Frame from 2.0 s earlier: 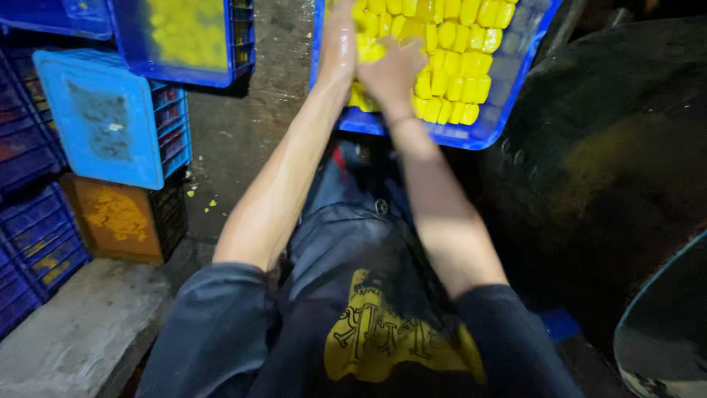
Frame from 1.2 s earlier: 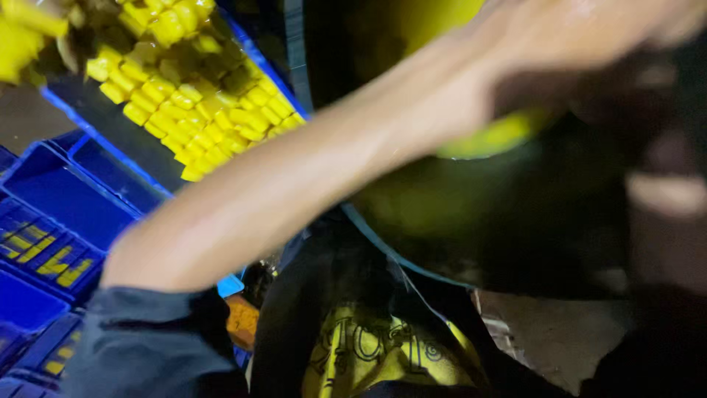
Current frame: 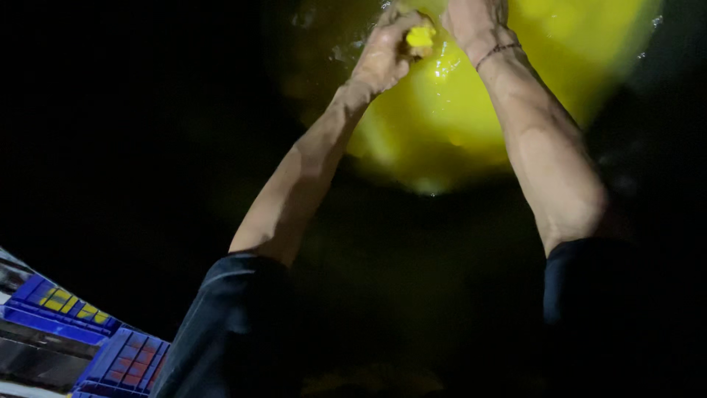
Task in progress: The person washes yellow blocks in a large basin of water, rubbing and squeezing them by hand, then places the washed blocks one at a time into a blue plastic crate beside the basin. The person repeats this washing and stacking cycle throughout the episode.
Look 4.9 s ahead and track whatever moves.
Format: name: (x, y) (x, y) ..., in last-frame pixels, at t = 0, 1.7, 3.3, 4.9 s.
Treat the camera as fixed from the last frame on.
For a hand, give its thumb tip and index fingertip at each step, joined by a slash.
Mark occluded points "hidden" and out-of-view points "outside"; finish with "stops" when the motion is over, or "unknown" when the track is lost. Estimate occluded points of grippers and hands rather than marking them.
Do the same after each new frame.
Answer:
handful of yellow blocks: (420, 36) (129, 62) hidden hidden
left hand: (422, 27)/(431, 9) (59, 58)/(71, 22) (492, 37)/(496, 36) outside

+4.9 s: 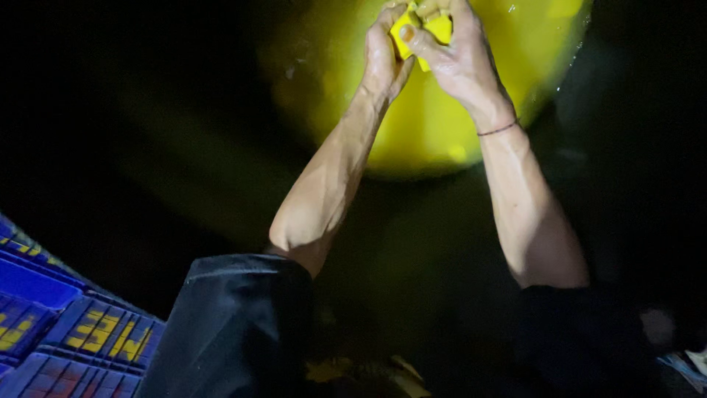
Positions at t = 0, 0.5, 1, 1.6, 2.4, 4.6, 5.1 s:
handful of yellow blocks: hidden hidden (269, 161) (132, 148) hidden hidden hidden
right hand: (401, 33)/(411, 14) (395, 26)/outside (277, 196)/(261, 143) (130, 171)/(138, 142) (207, 321)/(181, 278) outside (442, 102)/(447, 82)

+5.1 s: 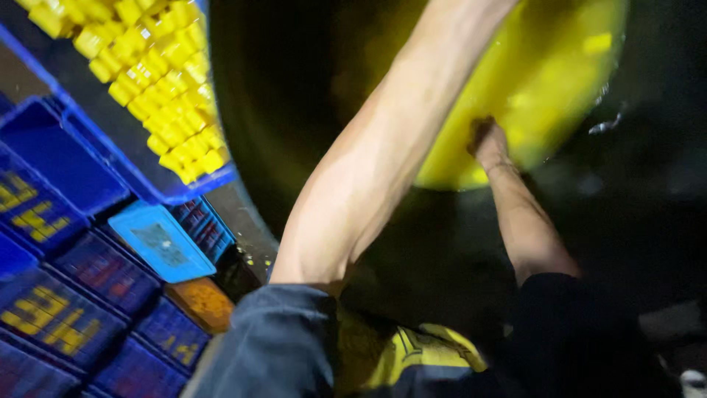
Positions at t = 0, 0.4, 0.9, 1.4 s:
handful of yellow blocks: hidden (363, 122) (175, 151) (181, 100)
right hand: (468, 132)/(475, 117) (365, 154)/(352, 111) (193, 181)/(149, 124) (156, 106)/(178, 72)

